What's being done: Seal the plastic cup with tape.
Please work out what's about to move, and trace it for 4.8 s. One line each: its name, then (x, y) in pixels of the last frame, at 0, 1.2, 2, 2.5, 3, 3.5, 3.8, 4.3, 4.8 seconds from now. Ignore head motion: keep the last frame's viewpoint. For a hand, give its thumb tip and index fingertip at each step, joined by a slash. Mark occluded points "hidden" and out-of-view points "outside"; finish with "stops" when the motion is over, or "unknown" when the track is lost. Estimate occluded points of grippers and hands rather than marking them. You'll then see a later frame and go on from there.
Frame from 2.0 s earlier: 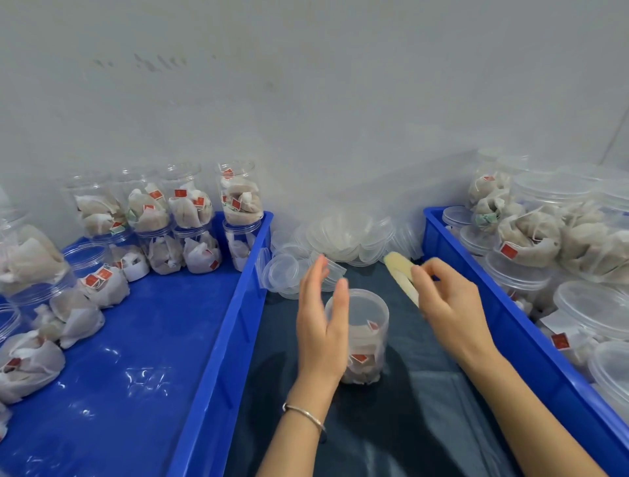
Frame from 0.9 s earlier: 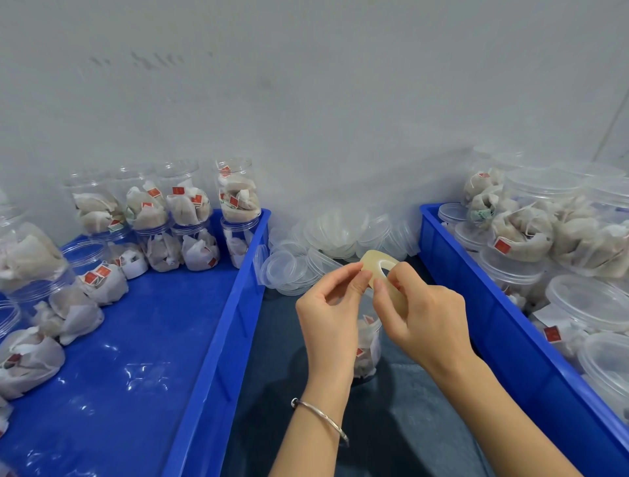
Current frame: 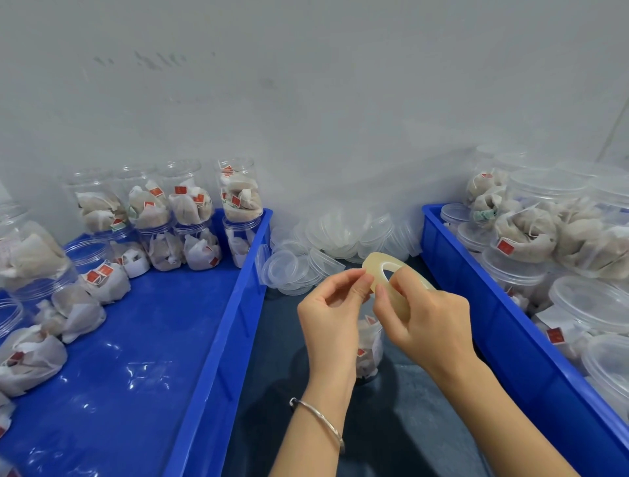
roll of clear tape: (395, 281) (395, 288) (393, 287) (446, 300) (438, 296) (404, 284) (408, 282) (406, 285) (384, 277)
clear plastic cup of tea bags: (367, 342) (367, 342) (367, 342) (367, 342) (367, 342) (367, 342) (367, 342) (340, 326) (344, 346)
left hand: (370, 277)/(369, 273) (358, 278)/(367, 285) (372, 277)/(369, 268) (321, 342)/(304, 336) (325, 333)/(300, 326) (323, 316)/(319, 303) (371, 343)/(315, 312) (362, 339)/(326, 296) (350, 379)/(335, 315)
right hand: (380, 285)/(393, 296) (378, 293)/(395, 305) (387, 291)/(398, 309) (418, 326)/(460, 342) (410, 323)/(446, 331) (394, 299)/(412, 309) (399, 300)/(415, 309) (395, 308)/(426, 312) (382, 295)/(395, 295)

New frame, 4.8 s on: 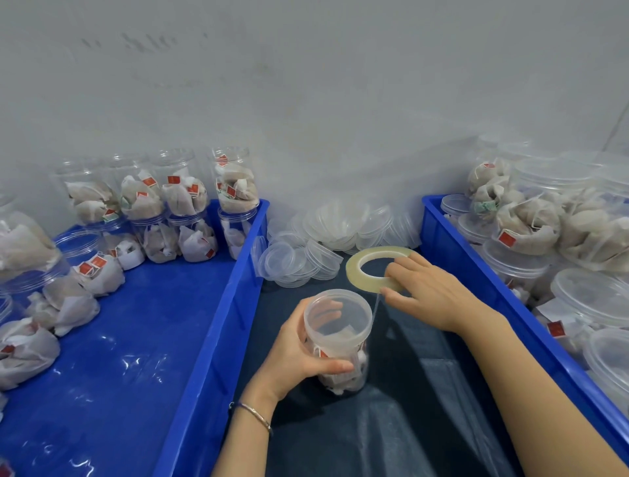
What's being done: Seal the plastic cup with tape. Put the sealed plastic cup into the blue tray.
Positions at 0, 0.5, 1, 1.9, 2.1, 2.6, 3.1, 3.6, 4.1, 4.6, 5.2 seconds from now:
roll of clear tape: (382, 269) (365, 285) (377, 285) (368, 282) (374, 283) (404, 291) (406, 296) (377, 303) stops
clear plastic cup of tea bags: (339, 341) (338, 348) (338, 344) (318, 332) (323, 331) (333, 328) (308, 296) (368, 285) (565, 223) (590, 223) (534, 228)
left hand: (346, 373)/(332, 309) (341, 378)/(328, 286) (381, 334)/(324, 286) (356, 312)/(343, 299) (357, 307)/(344, 297) (360, 291)/(356, 281) (328, 275)/(324, 265) (377, 282)/(388, 242) (558, 250)/(523, 228) (574, 246)/(538, 232) (369, 248)/(366, 239)
right hand: (380, 288)/(393, 288) (363, 300)/(369, 305) (364, 309)/(379, 308) (357, 307)/(375, 311) (357, 306)/(377, 312) (370, 288)/(388, 309) (379, 301)/(394, 322) (343, 316)/(363, 267) (532, 244)/(596, 246) (559, 245)/outside (423, 232)/(444, 206)

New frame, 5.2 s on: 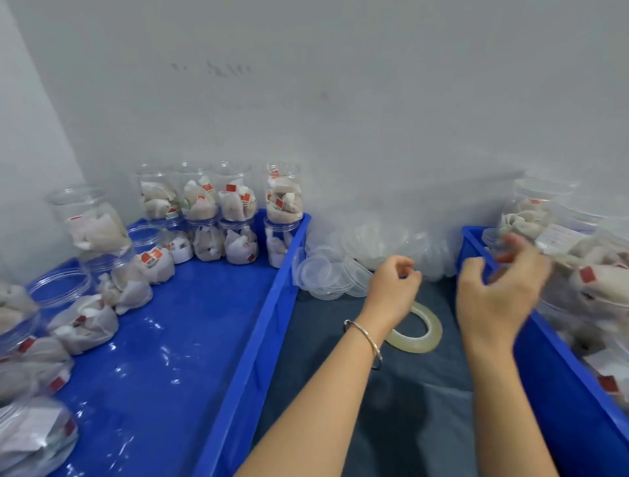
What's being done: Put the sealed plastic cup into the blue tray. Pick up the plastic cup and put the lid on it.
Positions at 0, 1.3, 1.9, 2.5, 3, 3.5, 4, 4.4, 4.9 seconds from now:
clear plastic cup of tea bags: (90, 224) (79, 213) (270, 198) (396, 351) (401, 350) (400, 352) (399, 344) stops
translucent plastic lid: hidden hidden hidden hidden (358, 274) (353, 282) (409, 266) (387, 312) (393, 315)
left hand: (410, 270)/(406, 262) (100, 210)/(79, 199) (269, 191)/(258, 189) (435, 359)/(384, 329) (430, 366)/(392, 327) (430, 365)/(391, 329) (430, 355)/(383, 303) (406, 343)/(405, 309) (404, 335)/(404, 308)
right hand: (468, 261)/(491, 238) (178, 320)/(170, 318) (350, 295)/(347, 270) (423, 304)/(425, 278) (361, 296)/(361, 264) (352, 309)/(341, 279) (392, 278)/(384, 259) (365, 326)/(357, 302) (369, 325)/(383, 289)

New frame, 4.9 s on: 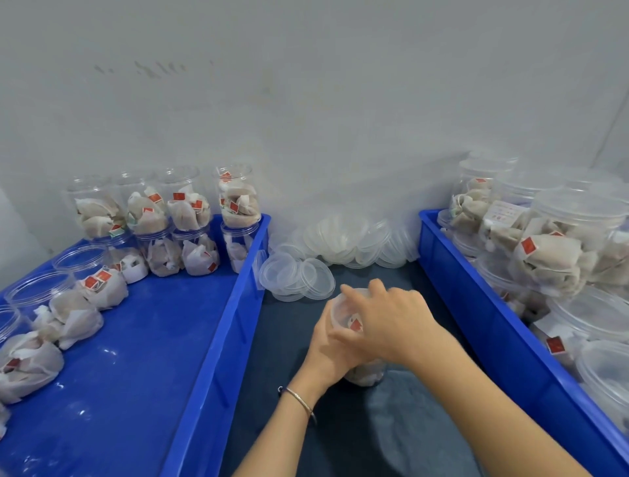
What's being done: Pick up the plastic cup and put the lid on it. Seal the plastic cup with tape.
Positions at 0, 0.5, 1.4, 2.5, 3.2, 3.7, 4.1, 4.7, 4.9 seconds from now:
roll of clear tape: (380, 316) (380, 316) (380, 316) (393, 273) (384, 275) (389, 272) (400, 268) (393, 272) (422, 267)
left hand: (369, 326)/(367, 300) (361, 343)/(366, 321) (365, 339)/(355, 297) (374, 245)/(367, 228) (367, 263)/(365, 258) (362, 266)/(373, 274) (391, 273)/(384, 283) (352, 256)/(348, 259) (334, 281)/(333, 285)
right hand: (333, 323)/(345, 283) (322, 324)/(339, 299) (327, 339)/(340, 303) (381, 271)/(398, 297) (392, 276)/(389, 297) (402, 272)/(392, 291) (408, 266)/(403, 296) (392, 283)/(405, 301) (417, 294)/(436, 305)

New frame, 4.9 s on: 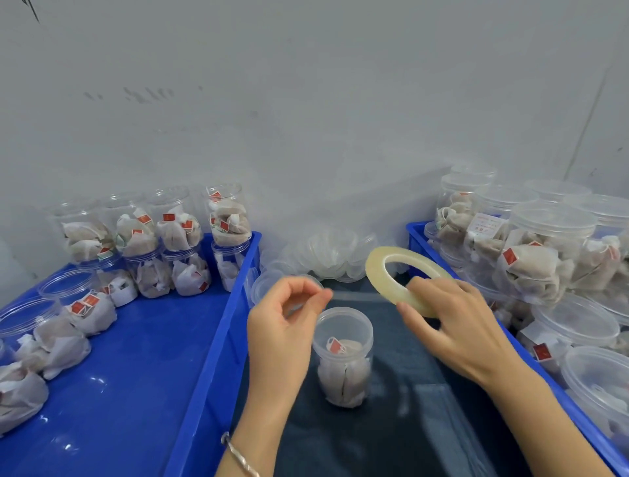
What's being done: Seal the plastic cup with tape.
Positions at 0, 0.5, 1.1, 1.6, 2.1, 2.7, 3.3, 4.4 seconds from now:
roll of clear tape: (410, 281) (435, 328) (397, 306) (388, 306) (399, 318) (427, 298) (363, 301) (386, 302)
clear plastic cup of tea bags: (344, 359) (344, 359) (342, 356) (346, 357) (339, 351) (325, 358) (331, 361) (325, 360)
translucent plastic lid: (342, 331) (342, 331) (339, 329) (343, 331) (337, 332) (321, 332) (329, 338) (321, 328)
left hand: (324, 300)/(323, 304) (323, 372)/(318, 380) (321, 355)/(312, 359) (313, 351)/(314, 340) (393, 368)/(317, 318) (349, 372)/(309, 315) (340, 389)/(320, 320) (340, 353)/(348, 314)
right hand: (405, 309)/(424, 319) (418, 357)/(443, 370) (385, 326)/(399, 332) (373, 322)/(387, 333) (374, 338)/(390, 343) (415, 318)/(432, 320) (353, 315)/(364, 315) (374, 324)/(400, 326)

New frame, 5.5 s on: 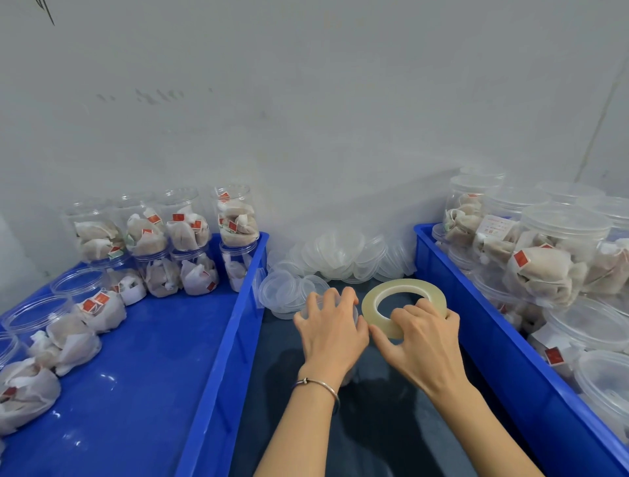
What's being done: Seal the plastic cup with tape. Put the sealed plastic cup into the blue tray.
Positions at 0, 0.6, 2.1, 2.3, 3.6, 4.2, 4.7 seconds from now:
roll of clear tape: (404, 308) (429, 306) (378, 336) stops
clear plastic cup of tea bags: (334, 346) (317, 329) (497, 252) (511, 255) (541, 253) hidden hidden
translucent plastic lid: (332, 314) (310, 291) (500, 224) (515, 229) (551, 216) hidden hidden
left hand: (360, 313)/(355, 299) (334, 289)/(329, 286) (513, 286)/(458, 248) (528, 298)/(468, 250) (381, 258)/(391, 258) (135, 343)/(95, 324) (51, 347)/outside
right hand: (371, 326)/(402, 344) (396, 329)/(438, 355) (470, 270)/(534, 245) (471, 272)/(542, 261) (392, 269)/(395, 260) (138, 363)/(148, 344) (126, 366)/(126, 355)

